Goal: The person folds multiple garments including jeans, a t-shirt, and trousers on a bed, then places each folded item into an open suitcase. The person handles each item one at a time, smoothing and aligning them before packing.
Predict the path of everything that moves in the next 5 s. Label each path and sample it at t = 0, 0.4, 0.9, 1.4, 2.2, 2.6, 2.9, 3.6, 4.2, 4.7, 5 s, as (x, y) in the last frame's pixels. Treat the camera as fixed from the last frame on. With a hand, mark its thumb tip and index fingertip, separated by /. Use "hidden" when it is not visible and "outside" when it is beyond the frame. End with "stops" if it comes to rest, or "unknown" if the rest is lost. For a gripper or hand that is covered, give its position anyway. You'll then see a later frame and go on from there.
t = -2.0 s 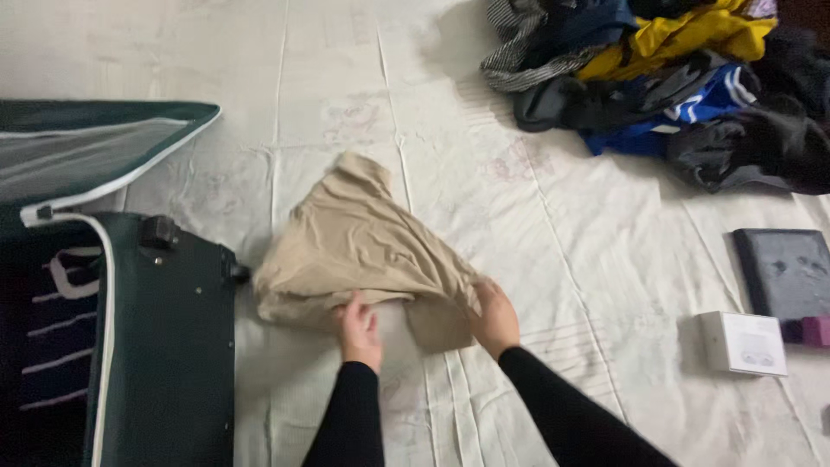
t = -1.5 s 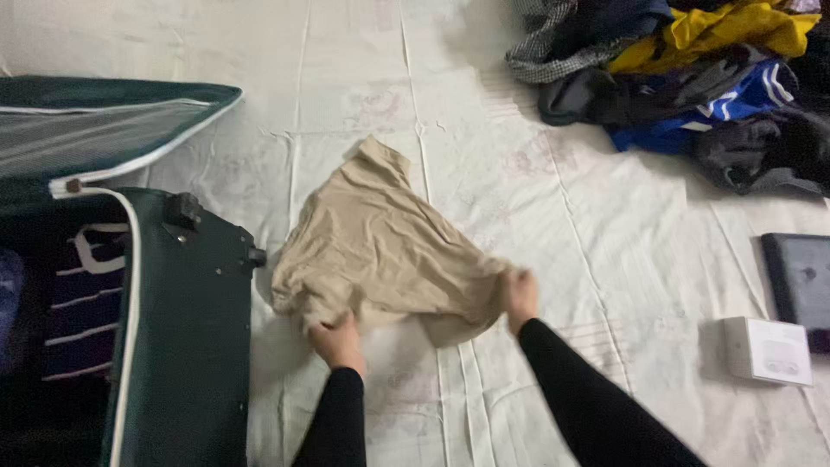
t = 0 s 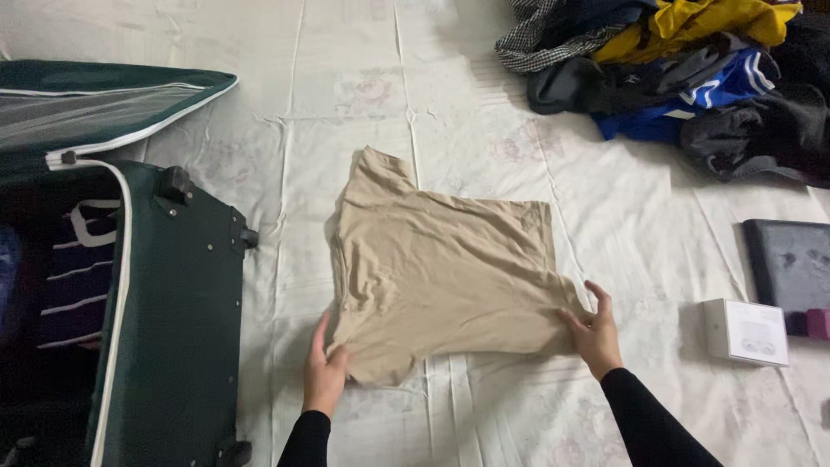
beige t-shirt: (441, 275) (441, 271) (440, 270) (443, 277) (445, 270) (447, 273) (449, 275) (450, 301) (459, 301) (459, 314) (459, 320)
left hand: (347, 348)/(334, 326) (350, 359)/(361, 326) (355, 337)/(355, 328) (345, 325)/(342, 338) (364, 286)/(339, 282) (367, 324)/(335, 319) (365, 344)/(335, 329) (374, 245)/(346, 228) (375, 212)/(370, 215) (364, 298)/(367, 297) (372, 345)/(381, 338)
right hand: (563, 312)/(589, 286) (567, 338)/(553, 306) (570, 322)/(565, 307) (565, 316)/(558, 317) (555, 284)/(562, 289) (562, 307)/(581, 317) (559, 312)/(575, 317) (547, 252)/(552, 228) (546, 228)/(549, 225) (563, 258)/(557, 250) (572, 291)/(560, 279)

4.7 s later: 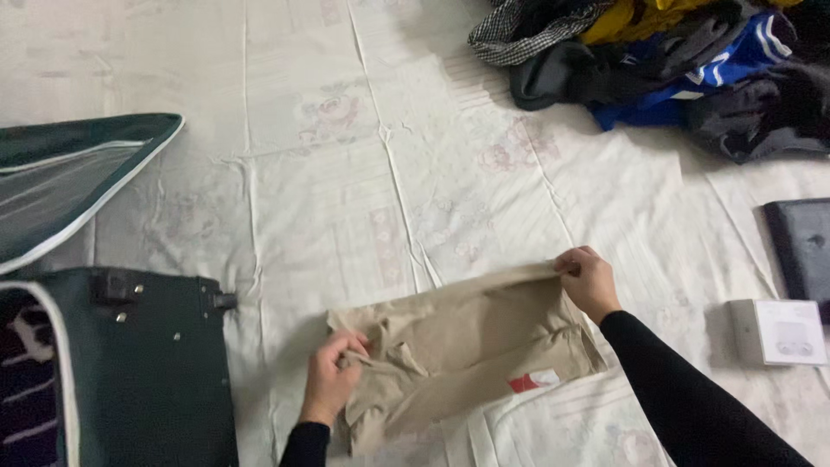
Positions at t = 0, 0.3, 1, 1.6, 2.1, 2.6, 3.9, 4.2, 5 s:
beige t-shirt: (460, 353) (462, 358) (470, 356) (465, 358) (409, 367) (417, 368) (397, 389) (347, 430) outside
left hand: (355, 354)/(358, 352) (371, 400)/(380, 391) (421, 369)/(382, 330) (492, 381)/(471, 339) (432, 361)/(419, 344) (406, 367)/(399, 349) (368, 383)/(362, 382) (262, 440)/(330, 390) outside
right hand: (566, 272)/(559, 263) (580, 309)/(565, 297) (540, 321)/(551, 280) (552, 299)/(569, 304) (457, 337)/(464, 324) (472, 346)/(487, 333) (387, 417)/(388, 371) outside (118, 443)/(154, 357)

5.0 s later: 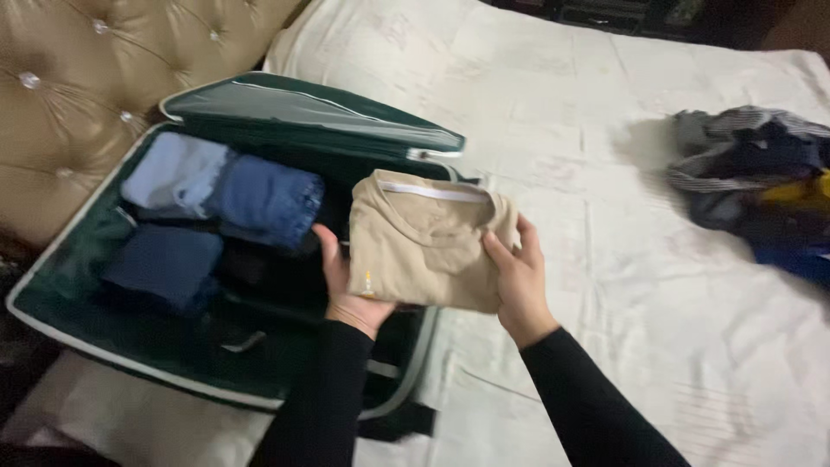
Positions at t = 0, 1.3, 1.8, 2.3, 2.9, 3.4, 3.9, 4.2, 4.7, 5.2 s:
beige t-shirt: (428, 243) (390, 233) (381, 234) stops
dark grey jeans: (720, 210) (720, 210) (720, 210) (720, 210) (720, 210) (720, 210) outside outside (784, 360) outside
left hand: (313, 227)/(389, 203) (387, 241)/(382, 218) (512, 284)/(507, 272) (696, 386)/(689, 374) outside/(828, 393) (769, 409)/(756, 379) (757, 429)/(727, 383) (745, 374)/(716, 343) (614, 414)/(603, 416) (701, 349)/(659, 327)
right hand: (489, 234)/(507, 211) (400, 250)/(407, 228) (520, 294)/(518, 269) (713, 404)/(710, 376) outside outside outside (799, 380)/(807, 374) outside outside

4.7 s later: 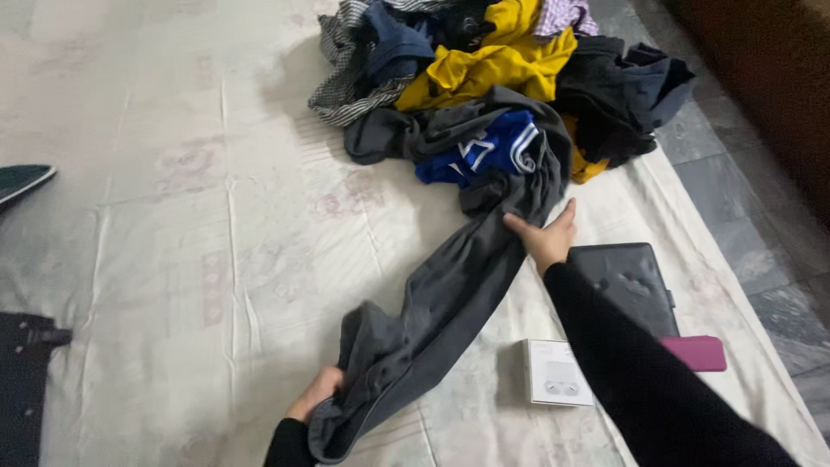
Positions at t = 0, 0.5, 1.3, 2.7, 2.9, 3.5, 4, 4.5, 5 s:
dark grey jeans: (467, 266) (499, 209) (506, 263) (40, 356) (267, 334) (288, 318) (311, 338) (365, 319) (275, 322)
blue sports jersey: (480, 150) (480, 150) (480, 150) (480, 150) (463, 196) (464, 103) (450, 123) stops
left hand: (349, 385)/(344, 390) (359, 315)/(329, 302) (473, 262)/(470, 248) (181, 343)/(193, 323) (224, 311)/(209, 296) (257, 282)/(190, 232) (336, 363)/(321, 318) (324, 307)/(316, 312) (76, 383)/(60, 386)
right hand: (511, 217)/(577, 196) (602, 153)/(607, 118) (563, 265)/(534, 275) (450, 257)/(496, 223) (449, 236)/(499, 210) (447, 178)/(444, 168) (386, 307)/(399, 269) (425, 324)/(464, 302) (424, 243)/(416, 222)

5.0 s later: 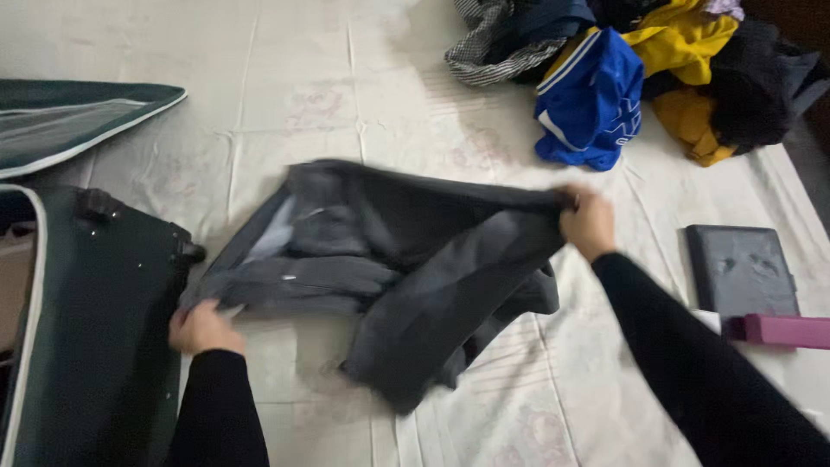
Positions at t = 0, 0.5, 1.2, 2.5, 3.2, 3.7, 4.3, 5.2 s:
dark grey jeans: (415, 266) (384, 271) (389, 261) (400, 274) (408, 303) (406, 292) (404, 288) (389, 303)
left hand: (222, 303)/(203, 305) (350, 361)/(338, 304) (358, 359)/(328, 308) (263, 357)/(266, 349) (275, 388)/(257, 349) (298, 296)/(294, 293) (287, 304)/(271, 314) (256, 270)/(238, 248)
right hand: (564, 206)/(558, 186) (438, 367)/(405, 336) (600, 225)/(600, 200) (510, 368)/(507, 324) (500, 322)/(498, 303) (314, 295)/(308, 281) (298, 341)/(281, 323) (452, 245)/(451, 229)

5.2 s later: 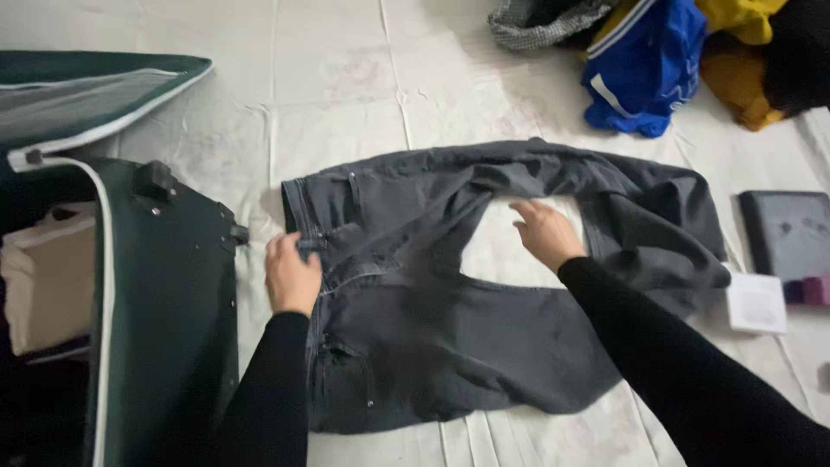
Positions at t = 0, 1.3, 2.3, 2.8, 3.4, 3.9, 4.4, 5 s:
dark grey jeans: (454, 285) (495, 299) (495, 333) (460, 250) (448, 272) (445, 267) (474, 271) (538, 258)
left hand: (315, 255)/(295, 232) (312, 339)/(310, 318) (331, 338)/(277, 329) (280, 271)/(248, 226) (340, 296)/(338, 285) (485, 366)/(475, 304) (523, 323)/(512, 279) (644, 231)/(629, 230)
right hand: (517, 224)/(515, 208) (578, 288)/(576, 274) (497, 320)/(507, 282) (480, 216)/(478, 189) (586, 295)/(585, 250) (642, 299)/(636, 277) (667, 268)/(673, 244) (654, 263)/(645, 233)

